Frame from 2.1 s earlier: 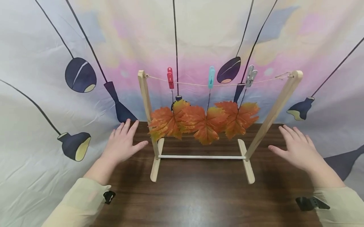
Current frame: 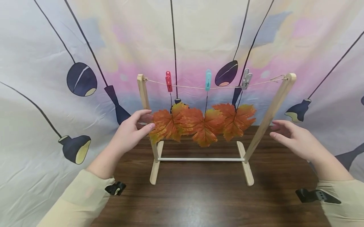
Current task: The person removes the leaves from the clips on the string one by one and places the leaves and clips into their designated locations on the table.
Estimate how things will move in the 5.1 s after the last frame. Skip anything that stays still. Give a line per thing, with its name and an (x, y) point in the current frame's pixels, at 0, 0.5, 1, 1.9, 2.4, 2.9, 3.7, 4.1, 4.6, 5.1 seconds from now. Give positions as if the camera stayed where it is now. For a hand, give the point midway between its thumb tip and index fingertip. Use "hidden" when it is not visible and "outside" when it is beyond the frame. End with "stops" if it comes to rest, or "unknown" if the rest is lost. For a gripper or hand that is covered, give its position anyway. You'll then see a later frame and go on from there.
orange maple leaf: (170, 123) (170, 123) (170, 123) (170, 123) (170, 123) (174, 123) (172, 128) (171, 130) (169, 131) (167, 133)
left hand: (149, 118) (154, 113) (157, 109) (166, 104) (167, 102) (169, 98) (166, 101) stops
right hand: (268, 129) (264, 126) (260, 122) (247, 116) (236, 111) (221, 106) (213, 104) (202, 98) (185, 87) (174, 82)

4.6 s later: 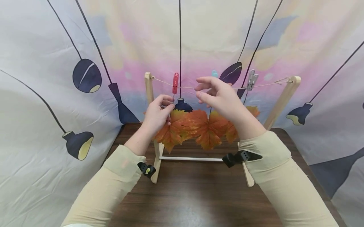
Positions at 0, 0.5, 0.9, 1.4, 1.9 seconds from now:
right hand: (191, 87) (181, 81) (173, 79) (170, 74) (169, 77)

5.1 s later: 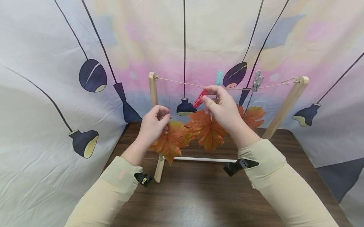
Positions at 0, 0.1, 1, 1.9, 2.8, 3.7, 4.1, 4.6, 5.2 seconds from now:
orange maple leaf: (170, 140) (170, 140) (165, 146) (159, 151) (154, 159) (150, 162) (148, 164) (147, 167) (145, 172)
red clothespin: (200, 99) (201, 101) (210, 113) (224, 129) (236, 144) (243, 152) (245, 155) (244, 161) (240, 167)
left hand: (166, 114) (165, 114) (162, 119) (160, 125) (158, 137) (157, 142) (157, 145) (156, 149) (156, 156)
right hand: (199, 93) (199, 95) (209, 108) (222, 125) (235, 143) (243, 152) (245, 154) (244, 160) (239, 167)

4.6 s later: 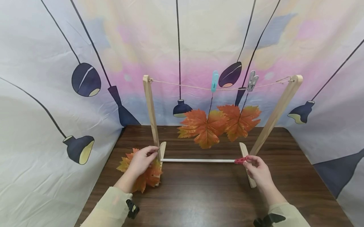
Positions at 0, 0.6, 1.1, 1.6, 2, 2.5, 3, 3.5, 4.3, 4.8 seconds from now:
orange maple leaf: (144, 171) (142, 176) (142, 180) (141, 184) (138, 186) (137, 185) (137, 186) (135, 185) (135, 187) (133, 188)
red clothespin: (242, 161) (239, 167) (236, 173) (234, 177) (234, 179) (233, 180) stops
left hand: (154, 152) (153, 159) (155, 167) (158, 171) (159, 175) (160, 176) (160, 178) stops
right hand: (242, 160) (237, 168) (234, 173) (233, 177) (233, 180) (233, 182) stops

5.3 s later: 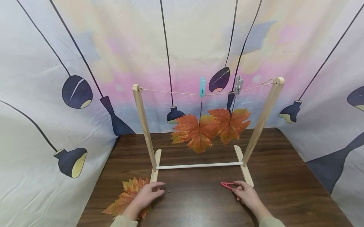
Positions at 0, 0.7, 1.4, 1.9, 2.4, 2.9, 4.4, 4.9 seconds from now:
left hand: (160, 188) (164, 184) (164, 177) (165, 173) (164, 165) (163, 160) (167, 142) (166, 136)
right hand: (229, 187) (228, 185) (228, 178) (226, 173) (227, 168) (228, 162) (220, 142) (218, 136)

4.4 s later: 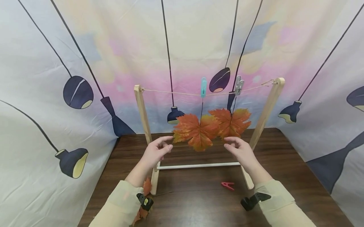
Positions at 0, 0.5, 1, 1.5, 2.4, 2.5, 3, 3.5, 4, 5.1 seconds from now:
left hand: (168, 142) (167, 136) (170, 130) (174, 126) (187, 117) (188, 115) (191, 110) (197, 108) stops
right hand: (220, 142) (219, 136) (219, 126) (216, 120) (215, 108) (214, 106) (211, 97) (202, 90) (201, 85) (197, 80)

